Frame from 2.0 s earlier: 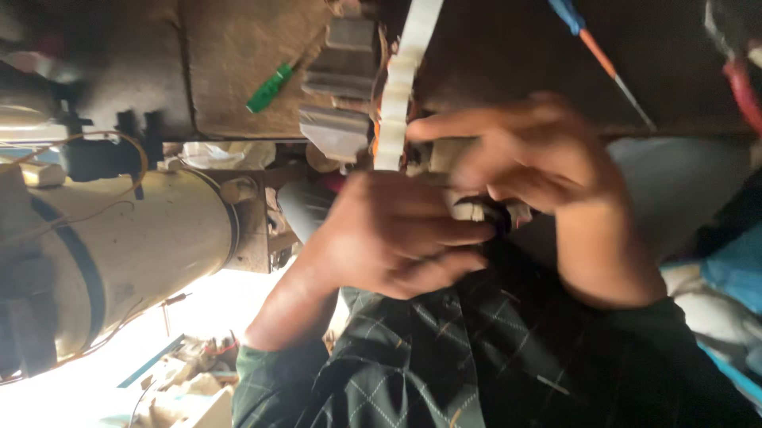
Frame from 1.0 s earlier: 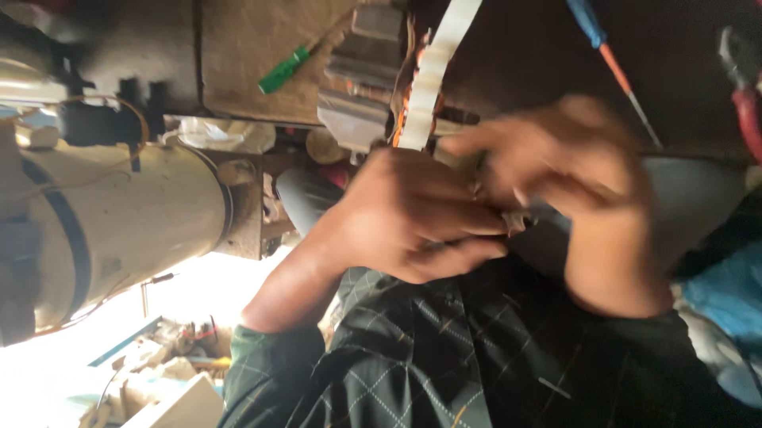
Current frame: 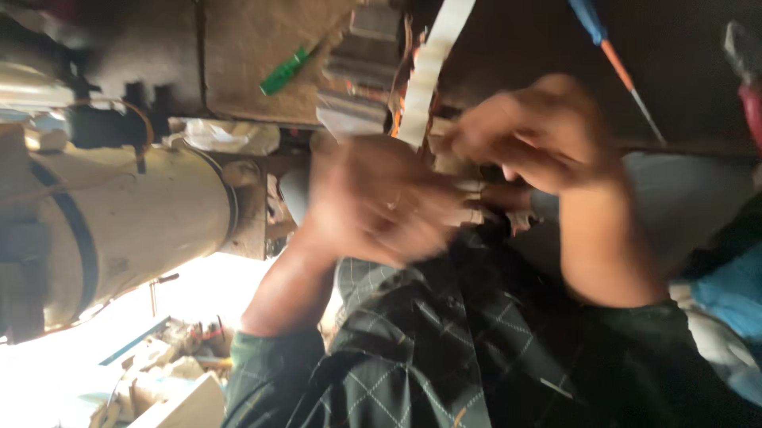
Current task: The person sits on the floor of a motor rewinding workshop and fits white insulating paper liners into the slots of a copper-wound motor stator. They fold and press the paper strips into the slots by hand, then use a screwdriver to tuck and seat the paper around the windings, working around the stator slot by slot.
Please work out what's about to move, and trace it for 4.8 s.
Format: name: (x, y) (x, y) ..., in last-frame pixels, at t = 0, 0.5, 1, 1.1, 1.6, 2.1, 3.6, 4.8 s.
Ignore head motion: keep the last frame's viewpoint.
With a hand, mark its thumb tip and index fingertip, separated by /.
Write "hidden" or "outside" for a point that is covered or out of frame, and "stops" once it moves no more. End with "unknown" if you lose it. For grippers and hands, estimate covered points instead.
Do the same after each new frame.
thin copper wire: hidden hidden hidden (408, 189) hidden hidden (405, 201) (478, 129)
left hand: (427, 182)/(428, 177) (468, 216)/(470, 201) (442, 199)/(442, 194) (414, 135)/(408, 136) (422, 144)/(421, 141) (395, 109)/(381, 104) (433, 154)/(425, 134) (391, 73)/(382, 79)
right hand: (493, 148)/(482, 146) (503, 145)/(492, 141) (538, 181)/(520, 189) (480, 132)/(468, 130) (480, 126)/(468, 126) (472, 114)/(458, 110) (481, 132)/(471, 132) (511, 143)/(501, 141)

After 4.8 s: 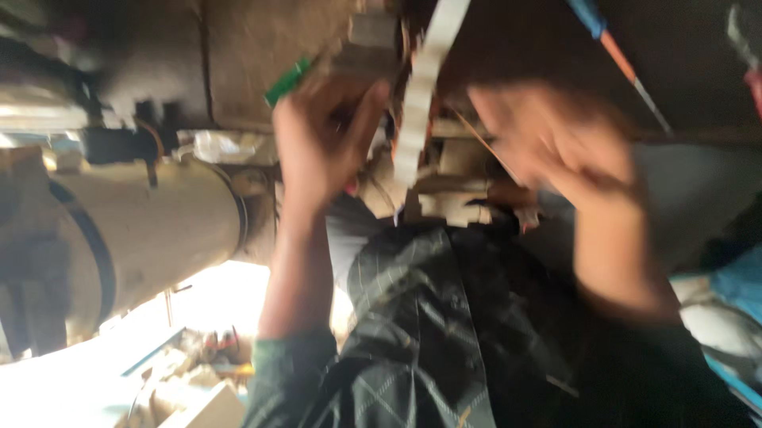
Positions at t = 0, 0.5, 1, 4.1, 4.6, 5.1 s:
thin copper wire: (476, 133) (470, 111) hidden hidden hidden hidden
left hand: (388, 82)/(379, 89) (387, 92)/(389, 98) (330, 189)/(326, 181) (159, 397)/(163, 383) (279, 74)/(288, 78) (317, 54)/(303, 79)
right hand: (511, 146)/(500, 145) (508, 90)/(506, 89) (528, 112)/(528, 115) unknown

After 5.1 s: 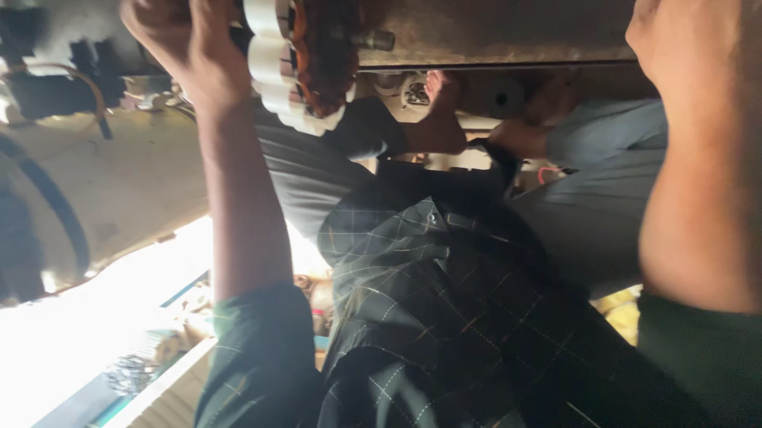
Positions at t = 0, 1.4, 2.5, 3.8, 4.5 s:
screwdriver with blue handle and orange shaft: hidden (500, 57) (475, 80) (506, 64) (453, 122)
left hand: outside (256, 104)/(258, 51) (249, 103)/(246, 56) (315, 56)/(238, 39) (314, 73)/(238, 52)
right hand: (653, 4)/(662, 14) (420, 51)/(439, 34) (372, 73)/(384, 72) (409, 75)/(426, 55) (347, 120)/(364, 118)

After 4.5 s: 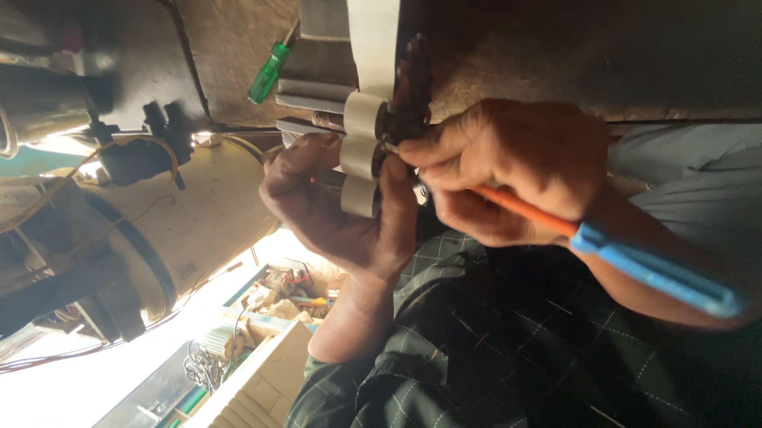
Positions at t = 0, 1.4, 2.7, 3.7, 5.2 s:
screwdriver with blue handle and orange shaft: (545, 218) (630, 177) (603, 220) (606, 189) (581, 215)
left hand: (392, 168)/(320, 162) (303, 155)/(316, 136) (336, 123)/(344, 95) (334, 124)/(348, 94) (384, 178)/(302, 130)
right hand: (423, 202)/(440, 200) (493, 162)/(520, 146) (467, 198)/(495, 183) (496, 189)/(512, 156) (459, 164)/(480, 161)

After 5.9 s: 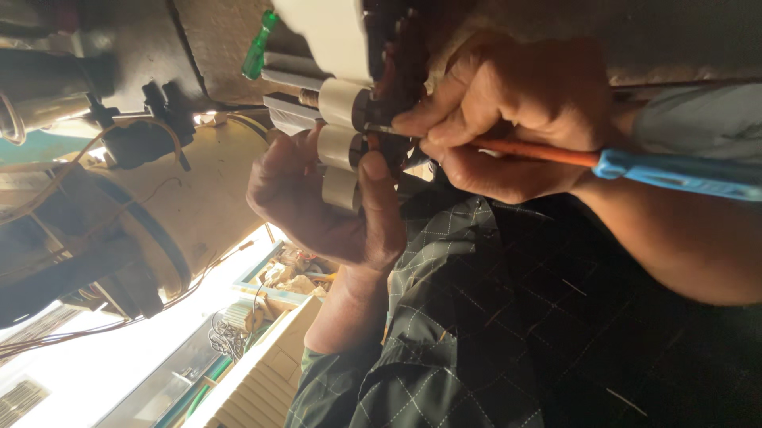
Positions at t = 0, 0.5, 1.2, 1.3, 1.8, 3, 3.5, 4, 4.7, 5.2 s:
screwdriver with blue handle and orange shaft: (554, 155) (632, 182) (583, 225) (579, 219) (652, 196) outside outside outside outside (753, 203)
left hand: (368, 160)/(286, 143) (369, 162)/(277, 137) (376, 164)/(303, 139) (377, 160)/(302, 137) (409, 180)/(313, 143) (403, 206)/(327, 153) (401, 214)/(334, 178) (390, 210)/(334, 182) (387, 221)/(320, 168) (390, 181)/(330, 112)
right hand: (437, 155)/(452, 137) (507, 180)/(517, 153) (501, 198)/(479, 186) (483, 203)/(478, 186) (567, 172)/(557, 143) outside outside outside outside (760, 161)/outside

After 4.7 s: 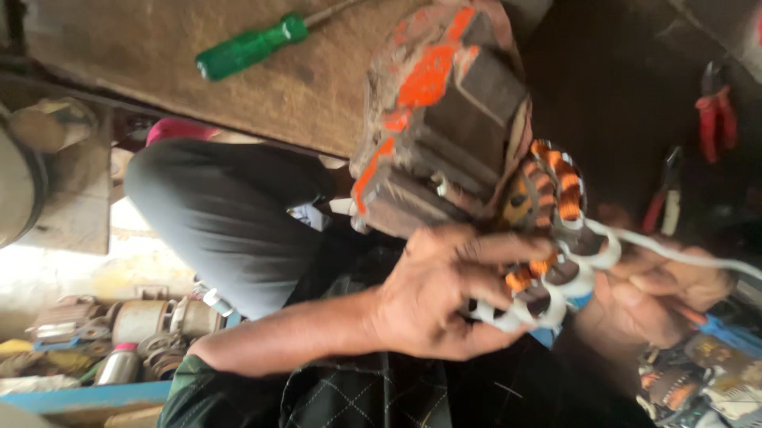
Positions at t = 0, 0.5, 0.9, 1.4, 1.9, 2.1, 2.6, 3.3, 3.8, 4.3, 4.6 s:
screwdriver with blue handle and orange shaft: (691, 314) (621, 301) (571, 292) (564, 293) (575, 328) (578, 290) (595, 296) (579, 337) (569, 361) (394, 288) (405, 204)
left hand: (536, 328)/(508, 289) (503, 289)/(487, 232) (486, 240)/(458, 225) (484, 247)/(449, 232) (507, 255)/(481, 244) (499, 257)/(473, 248) (493, 259)/(482, 269) (391, 241)/(342, 133) (384, 276)/(357, 157) (395, 312)/(397, 272) (406, 225)/(373, 198)
right hand: (630, 284)/(636, 269) (576, 269)/(585, 248) (531, 261)/(549, 263) (513, 271)/(545, 273) (530, 281)/(554, 286) (528, 274)/(547, 268) (550, 273)/(563, 265) (537, 214)/(550, 215) (552, 302)/(555, 303) (516, 260)/(534, 262) (600, 212)/(654, 171)

